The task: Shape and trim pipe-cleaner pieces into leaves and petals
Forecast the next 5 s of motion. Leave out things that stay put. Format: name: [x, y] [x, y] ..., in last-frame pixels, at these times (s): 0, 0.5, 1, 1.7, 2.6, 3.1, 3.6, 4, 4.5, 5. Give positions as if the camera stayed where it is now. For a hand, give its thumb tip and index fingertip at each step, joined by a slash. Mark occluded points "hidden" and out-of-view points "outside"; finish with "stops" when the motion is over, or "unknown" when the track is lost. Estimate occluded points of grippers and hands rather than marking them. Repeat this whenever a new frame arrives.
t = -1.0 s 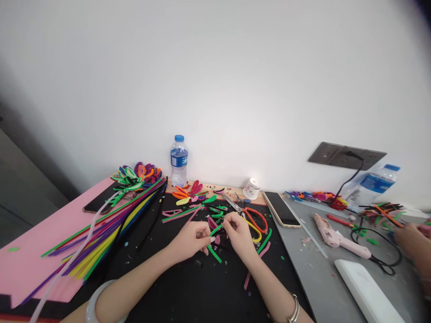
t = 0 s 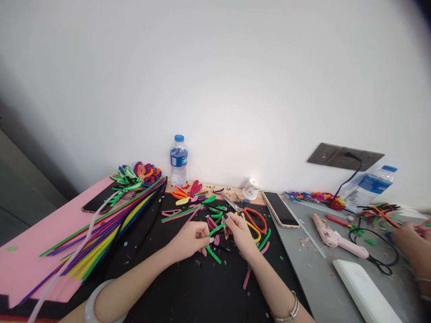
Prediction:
green pipe-cleaner piece: [210, 236] [210, 236] [209, 234] [206, 228] [201, 214] stops
scissors with yellow and orange handles: [249, 219] [249, 219] [249, 219] [240, 215] [231, 218] stops
left hand: [215, 239]/[206, 241] [216, 240]/[207, 241] [217, 238]/[206, 240] [212, 226]/[203, 230] [204, 215]/[197, 220] stops
right hand: [225, 216]/[225, 226] [225, 215]/[222, 224] [228, 214]/[228, 225] [246, 225]/[248, 221] [231, 221]/[239, 221] [230, 224]/[239, 225] stops

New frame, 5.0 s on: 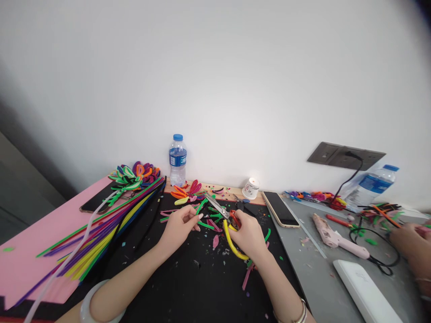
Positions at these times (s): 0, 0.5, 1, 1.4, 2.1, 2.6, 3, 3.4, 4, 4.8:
green pipe-cleaner piece: [199, 212] [198, 212] [198, 212] [198, 212] [199, 212] [201, 214] [199, 213] [201, 214] [201, 215] [207, 228]
scissors with yellow and orange handles: [229, 219] [229, 219] [229, 220] [229, 220] [235, 216] [242, 210] [240, 209] [241, 212] [239, 210] [246, 216]
left hand: [203, 215]/[196, 220] [202, 215]/[196, 221] [201, 215]/[195, 220] [201, 215]/[195, 220] [202, 216]/[196, 221] [207, 217]/[198, 223] [204, 216]/[196, 220] [205, 218]/[198, 221] [206, 217]/[197, 221] [214, 228]/[211, 243]
right hand: [231, 225]/[238, 227] [232, 225]/[238, 227] [234, 227]/[239, 229] [234, 228]/[240, 230] [237, 221]/[241, 224] [242, 215]/[246, 220] [244, 216]/[245, 216] [245, 215]/[246, 209] [238, 213]/[237, 208] [218, 223]/[220, 232]

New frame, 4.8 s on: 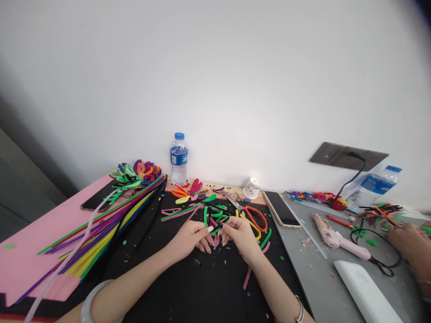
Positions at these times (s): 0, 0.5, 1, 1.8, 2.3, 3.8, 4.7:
green pipe-cleaner piece: [208, 227] [209, 229] [213, 232] [215, 239] [215, 231] [217, 227] [214, 226]
left hand: [215, 227]/[212, 242] [214, 228]/[209, 241] [214, 237]/[207, 256] [216, 242]/[204, 258] [218, 237]/[211, 241] [209, 227]/[216, 224] [212, 220]/[207, 232]
right hand: [220, 223]/[221, 231] [218, 225]/[222, 234] [214, 233]/[219, 236] [215, 229]/[219, 234] [219, 221]/[223, 228] [222, 219]/[225, 227] [223, 219]/[225, 226]

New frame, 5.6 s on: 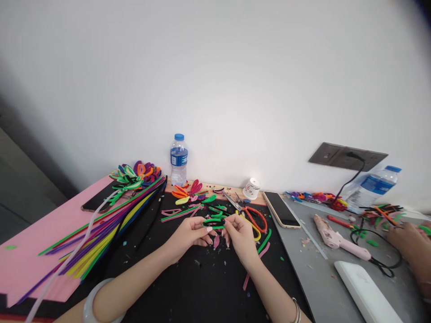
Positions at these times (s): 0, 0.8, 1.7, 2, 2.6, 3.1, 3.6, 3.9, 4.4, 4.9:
left hand: [214, 228]/[214, 230] [212, 223]/[213, 229] [213, 225]/[212, 227] [211, 226]/[211, 225] [206, 225]/[210, 220] [205, 226]/[210, 225] [207, 227]/[210, 231] [208, 227]/[212, 221] [205, 224]/[213, 220] [211, 229]/[215, 216]

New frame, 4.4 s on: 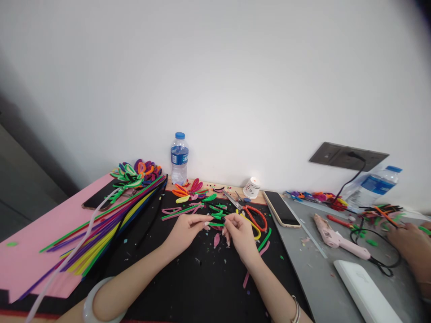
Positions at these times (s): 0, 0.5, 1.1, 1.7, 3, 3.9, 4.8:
green pipe-cleaner piece: [215, 223] [213, 223] [213, 231] [208, 237] [212, 236] [211, 238] [209, 218]
left hand: [206, 222]/[213, 218] [212, 227]/[216, 214] [213, 234]/[218, 241] [214, 230]/[210, 245] [209, 234]/[208, 248] [217, 232]/[216, 247] [209, 218]/[210, 229]
right hand: [224, 217]/[225, 224] [222, 219]/[223, 225] [215, 226]/[220, 232] [221, 220]/[224, 233] unknown

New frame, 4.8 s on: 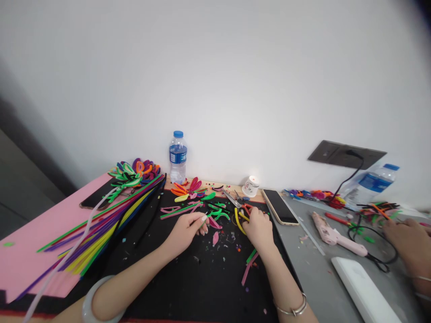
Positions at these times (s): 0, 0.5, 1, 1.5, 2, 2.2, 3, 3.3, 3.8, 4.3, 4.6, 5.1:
green pipe-cleaner piece: [207, 216] [205, 213] [197, 205] [200, 211] [199, 216] [197, 221] [196, 211] [198, 207] [199, 208] [195, 220] [192, 230] [197, 208]
scissors with yellow and orange handles: [240, 210] [237, 209] [223, 225] [222, 227] [224, 227] [225, 228] [223, 226] [221, 224] [221, 226] [224, 230] [224, 235] [223, 224]
left hand: [207, 217]/[208, 227] [205, 213]/[206, 222] [196, 205]/[199, 212] [200, 210]/[202, 221] [203, 211]/[202, 223] [204, 213]/[200, 223] [202, 214]/[201, 205] [198, 207]/[203, 207] [199, 208]/[203, 210] [200, 215]/[200, 217] [197, 221]/[199, 220] [201, 211]/[201, 202]
right hand: [250, 221]/[250, 215] [237, 215]/[241, 217] [220, 231]/[228, 231] [217, 233]/[229, 235] [218, 234]/[233, 233] [220, 235]/[234, 234] [217, 231]/[231, 235] [216, 232]/[229, 236] [217, 233]/[230, 235] [219, 237]/[233, 235] [219, 243]/[232, 239] [218, 229]/[230, 234]

